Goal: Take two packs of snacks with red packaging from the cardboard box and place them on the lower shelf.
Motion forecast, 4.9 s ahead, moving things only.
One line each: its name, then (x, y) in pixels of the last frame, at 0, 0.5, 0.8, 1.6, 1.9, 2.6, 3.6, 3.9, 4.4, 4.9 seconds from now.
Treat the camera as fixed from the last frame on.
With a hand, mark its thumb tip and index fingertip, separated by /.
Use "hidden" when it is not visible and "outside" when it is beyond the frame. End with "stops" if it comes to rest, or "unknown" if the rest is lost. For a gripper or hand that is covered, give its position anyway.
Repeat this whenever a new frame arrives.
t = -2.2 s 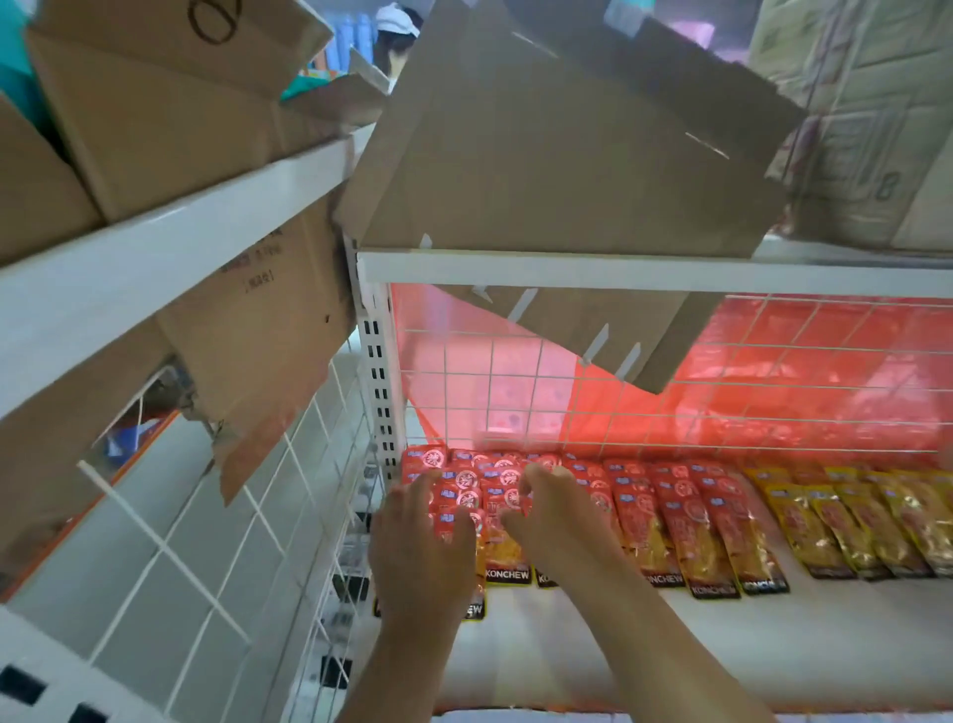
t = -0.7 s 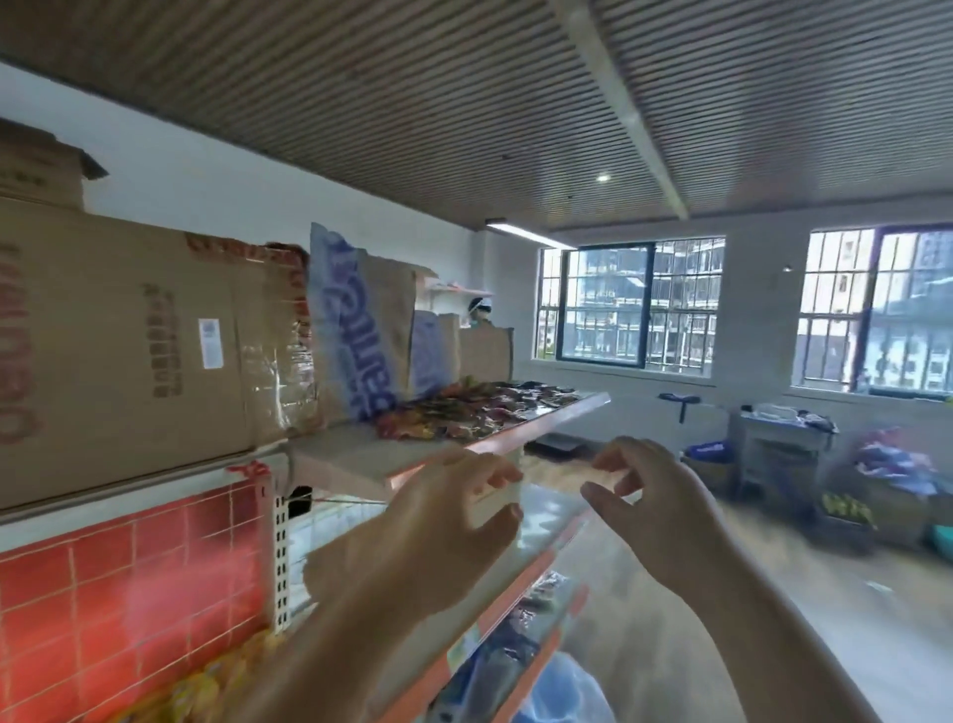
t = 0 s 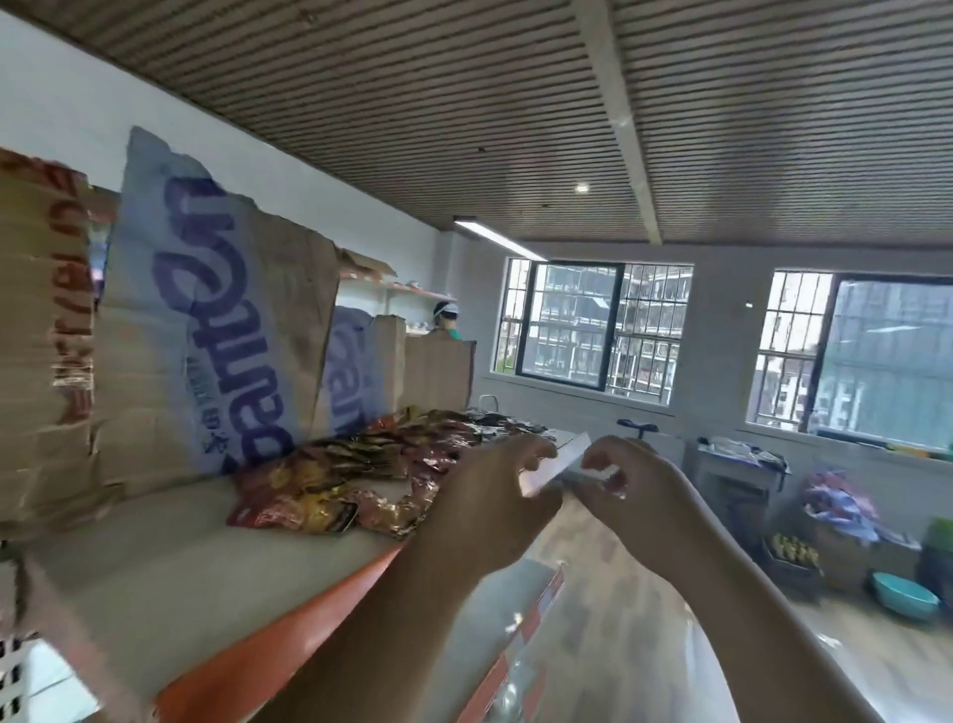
red Konchew snack pack: hidden hidden hidden (464, 482) (467, 483) (481, 428) (495, 427) (459, 544) hidden hidden
red Konchew snack pack: hidden hidden hidden (474, 451) (457, 463) (497, 406) (519, 396) (486, 464) outside hidden
left hand: (560, 480)/(557, 446) (571, 428)/(563, 409) (520, 410)/(513, 396) (488, 464)/(448, 457) (483, 464)/(459, 452) (490, 446)/(485, 413) (509, 445)/(507, 403) (497, 559)/(487, 509) unknown
right hand: (569, 487)/(580, 476) (572, 443)/(579, 435) (558, 429)/(566, 416) (475, 438)/(472, 430) (447, 464)/(445, 450) (501, 423)/(498, 405) (519, 432)/(523, 396) (488, 513)/(495, 451) outside unknown

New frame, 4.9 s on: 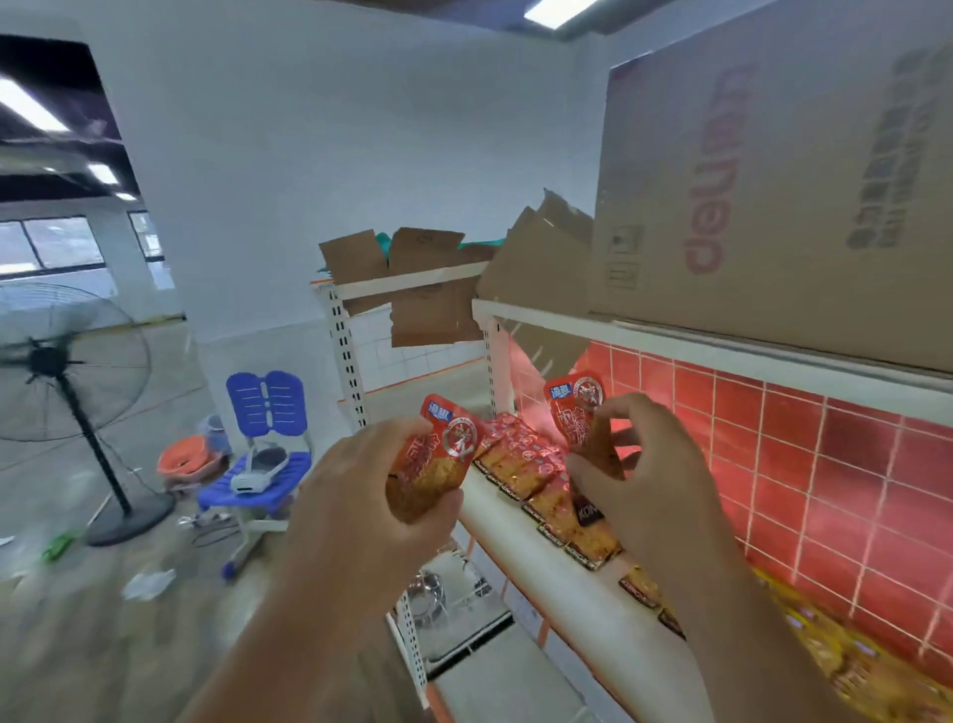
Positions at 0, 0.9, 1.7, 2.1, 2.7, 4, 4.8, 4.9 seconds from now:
red Konchew snack pack: (432, 459) (471, 419) (489, 455) (489, 461) (490, 457) (491, 448) stops
red Konchew snack pack: (584, 432) (522, 427) (497, 459) stops
left hand: (469, 501)/(440, 427) (482, 426)/(473, 397) (487, 465)/(487, 450) (486, 473)/(487, 455) (489, 464)/(490, 449) (479, 495)/(495, 477) stops
right hand: (566, 458)/(589, 420) (511, 441)/(525, 421) (493, 463)/(515, 454) (486, 457)/(516, 450) (494, 460)/(515, 453) (520, 485)/(537, 461) (522, 475)/(548, 463) (522, 472)/(549, 461)

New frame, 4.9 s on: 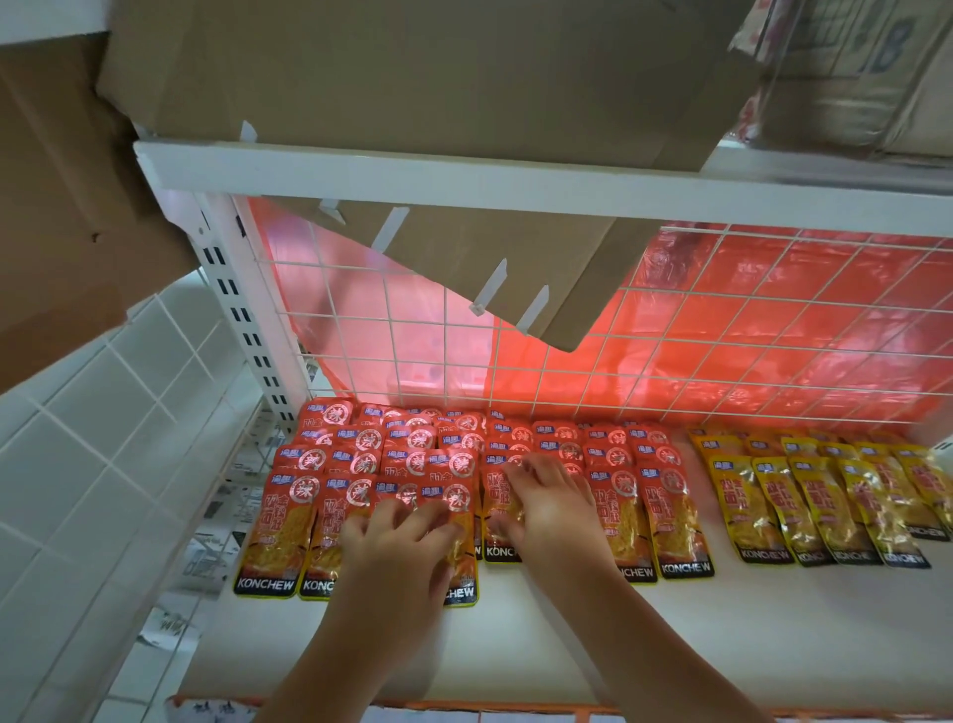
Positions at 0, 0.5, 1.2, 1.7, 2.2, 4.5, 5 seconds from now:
left hand: (440, 594)/(453, 548) (466, 569)/(470, 521) outside unknown
right hand: (489, 504)/(503, 453) (505, 512)/(527, 458) outside unknown

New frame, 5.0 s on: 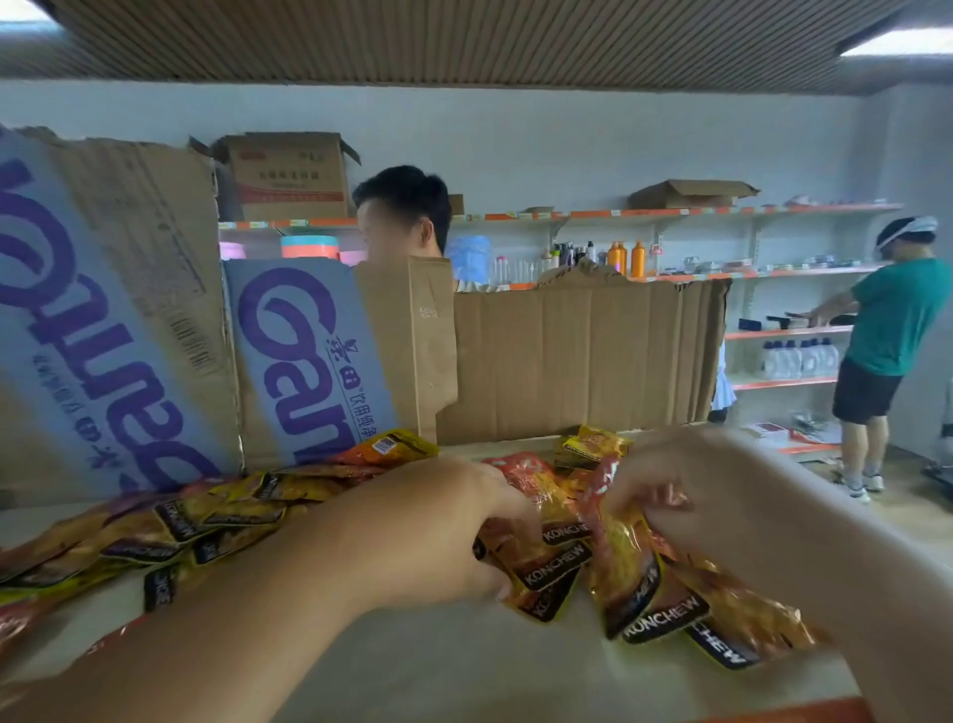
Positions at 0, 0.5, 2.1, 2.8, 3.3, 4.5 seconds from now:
red Konchew snack pack: (529, 555) (536, 580) (562, 570) (180, 594) hidden hidden
red Konchew snack pack: (618, 552) (618, 544) (665, 464) hidden hidden outside
left hand: (518, 581)/(551, 525) (575, 608)/(581, 518) (602, 667)/(611, 609) (308, 612)/(335, 462) unknown
right hand: (597, 516)/(607, 514) (602, 570)/(623, 516) (637, 487)/(635, 435) (562, 481)/(589, 497) unknown

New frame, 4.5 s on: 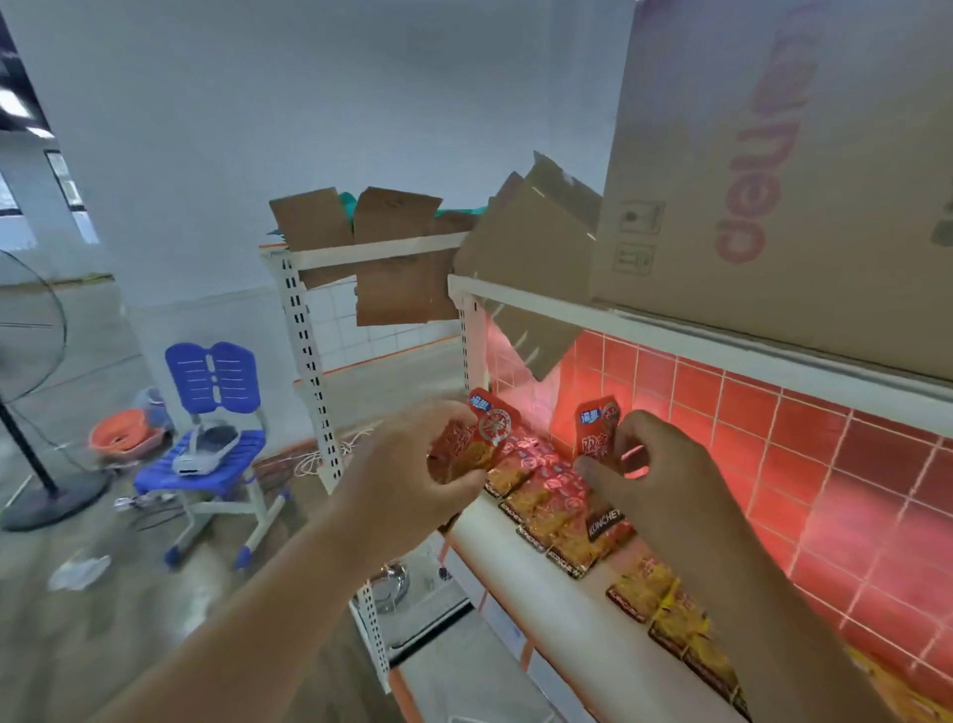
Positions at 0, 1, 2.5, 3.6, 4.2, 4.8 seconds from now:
red Konchew snack pack: (469, 440) (502, 466) (505, 489) (435, 390) hidden hidden
red Konchew snack pack: (599, 459) (518, 492) (518, 505) (447, 399) hidden hidden
left hand: (489, 480)/(485, 421) (501, 475)/(512, 446) (498, 505)/(504, 473) (549, 336)/(579, 314) unknown
right hand: (574, 460)/(614, 462) (509, 477)/(535, 483) (529, 497)/(547, 494) (581, 348)/(597, 340) unknown

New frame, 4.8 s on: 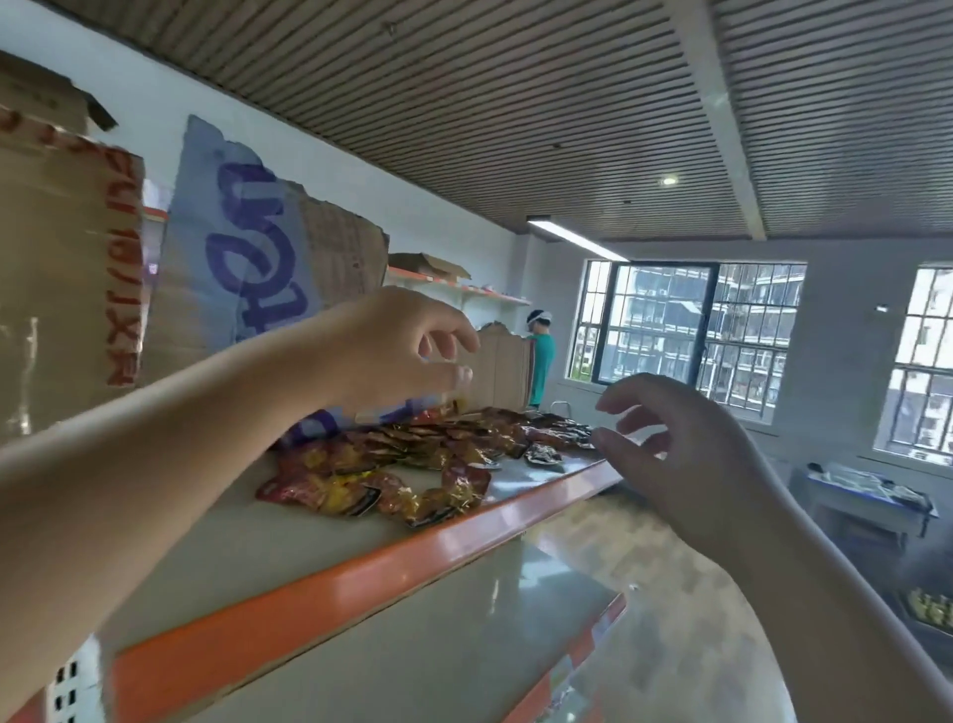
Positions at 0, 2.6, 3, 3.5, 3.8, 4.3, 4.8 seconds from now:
red Konchew snack pack: hidden (439, 447) (432, 443) (434, 440) (459, 374) (507, 345) (430, 391)
red Konchew snack pack: hidden (515, 414) (515, 401) (506, 400) (513, 375) (544, 345) (490, 378)
left hand: (472, 371)/(481, 349) (463, 445)/(442, 427) (450, 440)/(438, 430) (451, 448)/(441, 426) (462, 397)/(456, 368) (515, 368)/(501, 330) (444, 437)/(420, 378)
right hand: (591, 435)/(599, 417) (526, 428)/(504, 412) (526, 418)/(511, 401) (523, 402)/(496, 398) (517, 397)/(516, 378) (545, 366)/(546, 350) (497, 423)/(492, 384)

